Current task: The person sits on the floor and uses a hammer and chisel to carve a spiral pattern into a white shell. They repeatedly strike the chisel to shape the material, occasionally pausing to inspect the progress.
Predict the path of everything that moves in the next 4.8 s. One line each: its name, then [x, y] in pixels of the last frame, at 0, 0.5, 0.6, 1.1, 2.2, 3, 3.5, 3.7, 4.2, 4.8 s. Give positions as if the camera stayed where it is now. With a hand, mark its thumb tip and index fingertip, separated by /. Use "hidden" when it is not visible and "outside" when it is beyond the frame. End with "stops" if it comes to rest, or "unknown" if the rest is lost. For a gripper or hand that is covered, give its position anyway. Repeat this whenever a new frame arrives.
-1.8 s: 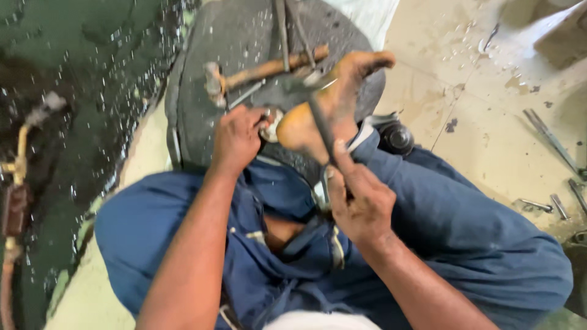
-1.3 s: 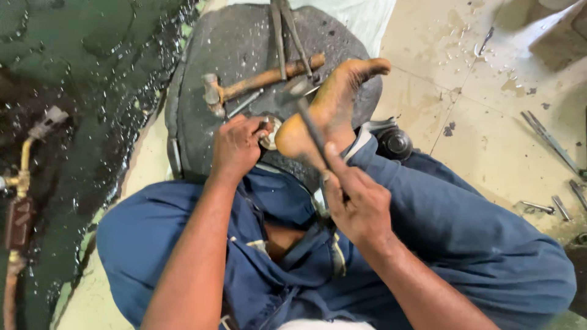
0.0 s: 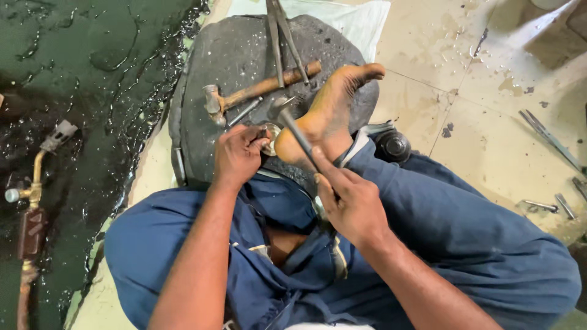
small hammer with dark metal handle: [299, 139] [287, 146] [294, 141] [294, 149] [271, 201] stops
white ridged round shell: [270, 139] [270, 139] [270, 139] [270, 139] [275, 187] [328, 259] [329, 259] [328, 257] [326, 253] [317, 266]
short dark steel chisel: [264, 131] [259, 136] [256, 137] [212, 134] hidden [265, 267] [254, 276] [249, 277] [247, 277] [243, 271]
left hand: [266, 139]/[266, 133] [261, 143]/[261, 137] [259, 143]/[260, 136] [227, 127]/[230, 133] [231, 211]/[237, 207] [292, 273]/[308, 256] [285, 282]/[297, 269] [282, 284]/[294, 269] [284, 294]/[288, 279] [275, 281]/[283, 265]
right hand: [320, 182]/[318, 151] [310, 187]/[307, 158] [313, 179]/[312, 150] [307, 188]/[311, 158] [298, 203]/[294, 175] [357, 273]/[346, 249] [357, 261]/[346, 245] [356, 255]/[345, 244] [347, 249]/[335, 236] [343, 257]/[330, 238]

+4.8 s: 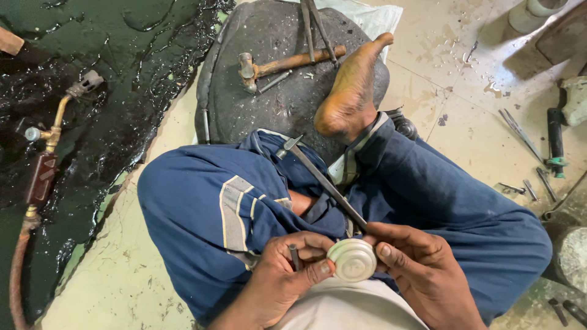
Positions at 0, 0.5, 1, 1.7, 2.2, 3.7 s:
white ridged round shell: [351, 260] [351, 269] [351, 270] [349, 256] [341, 244] [340, 129]
short dark steel chisel: [295, 257] [300, 267] [300, 269] [300, 252] [294, 245] hidden
left hand: [332, 266]/[336, 252] [338, 282]/[344, 264] [336, 279]/[342, 267] [330, 257]/[338, 247] [318, 243]/[324, 236] [287, 107]/[290, 96]
right hand: [390, 249]/[373, 231] [374, 264]/[361, 252] [369, 263]/[360, 267] [375, 237]/[359, 238] [370, 249]/[360, 231] [351, 148]/[356, 125]

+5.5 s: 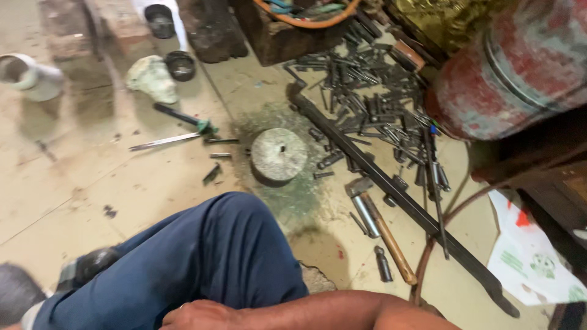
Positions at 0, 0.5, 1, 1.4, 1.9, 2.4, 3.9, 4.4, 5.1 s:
short shiny steel chisel: hidden hidden hidden hidden hidden hidden [382, 105] [237, 292] outside
right hand: outside [287, 200]/[285, 196] [405, 174]/[412, 162] [401, 184]/[402, 175] [404, 190]/[404, 178] [391, 110]/[391, 101] [383, 109]/[387, 109] [250, 282]/[241, 272] outside

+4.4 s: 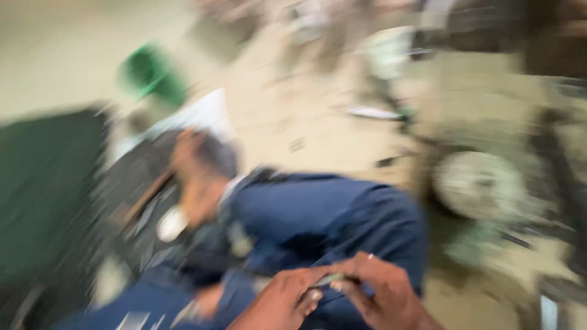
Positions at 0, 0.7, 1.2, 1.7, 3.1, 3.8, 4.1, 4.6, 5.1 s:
small hammer with dark metal handle: hidden [230, 258] [245, 262] [238, 273] [242, 209] [215, 214] [202, 217] [190, 219] [192, 201]
short shiny steel chisel: [328, 279] [112, 286] [164, 221] [171, 221] [172, 219] [172, 220] [173, 219] [174, 214] [175, 210]
left hand: [321, 296]/[330, 269] [135, 272]/[128, 271] [174, 217]/[170, 217] [180, 221]/[172, 221] [179, 218]/[178, 218] [178, 220]/[170, 218] [178, 220]/[171, 217] [179, 216]/[171, 214] [181, 211]/[170, 207]
right hand: [344, 281]/[342, 267] [251, 276]/[242, 249] [260, 281]/[259, 266] [257, 290]/[249, 269] [254, 241]/[252, 221] [237, 243]/[230, 215] [229, 239]/[215, 218] [224, 235]/[209, 216] [217, 220]/[200, 206]

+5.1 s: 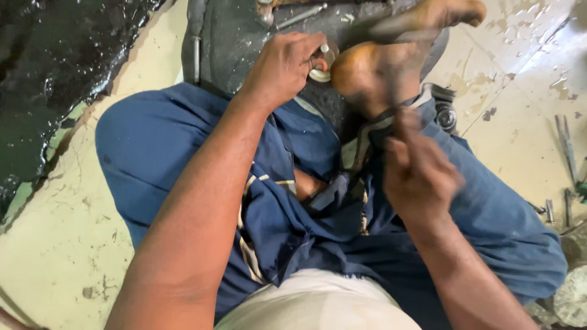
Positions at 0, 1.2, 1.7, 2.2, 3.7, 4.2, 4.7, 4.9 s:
small hammer with dark metal handle: [396, 82] [374, 67] [377, 65] [378, 69] [449, 106] [401, 98] [377, 86] [437, 78]
short shiny steel chisel: [322, 51] [326, 49] [327, 49] [327, 50] [314, 30] [327, 57] stops
left hand: [326, 60]/[322, 42] [333, 60]/[324, 50] [334, 58]/[327, 54] [333, 54]/[330, 53] [319, 53]/[323, 37] [318, 63]/[327, 56] [318, 63]/[323, 57] [324, 62]/[323, 51]
right hand: [394, 132]/[406, 102] [400, 124]/[407, 91] [405, 120]/[408, 86] [407, 122]/[413, 86] [438, 164]/[459, 131] [404, 150]/[423, 118] [398, 138]/[413, 108] [408, 135]/[427, 109]

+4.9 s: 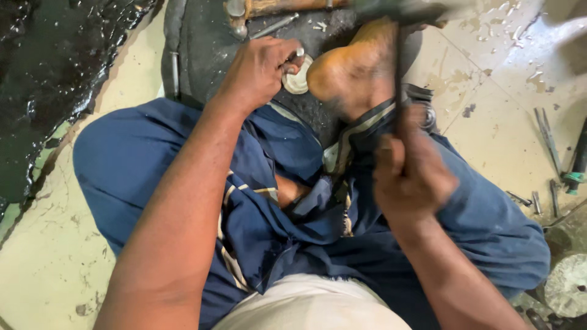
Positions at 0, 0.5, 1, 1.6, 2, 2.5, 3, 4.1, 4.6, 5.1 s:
small hammer with dark metal handle: [400, 73] [369, 66] [349, 70] [373, 53] [337, 66] [351, 68] [395, 62] [396, 92] [400, 78] [350, 78]
short shiny steel chisel: [297, 55] [293, 54] [294, 52] [292, 52] [293, 55] [293, 53] [265, 23] [296, 55] [305, 65] [300, 58]
left hand: [296, 64]/[294, 52] [296, 63]/[291, 54] [297, 64]/[289, 55] [297, 65]/[291, 58] [300, 65]/[294, 60] [299, 66]/[292, 60] [285, 47]/[287, 32] [299, 63]/[304, 54] [295, 70]/[305, 64] [302, 64]/[300, 59]
right hand: [378, 131]/[393, 104] [370, 129]/[379, 100] [366, 125]/[373, 99] [374, 120]/[379, 87] [367, 119]/[373, 83] [369, 118]/[371, 82] [393, 126]/[411, 90] [395, 151]/[413, 115] [388, 145]/[407, 117] [375, 133]/[382, 101]

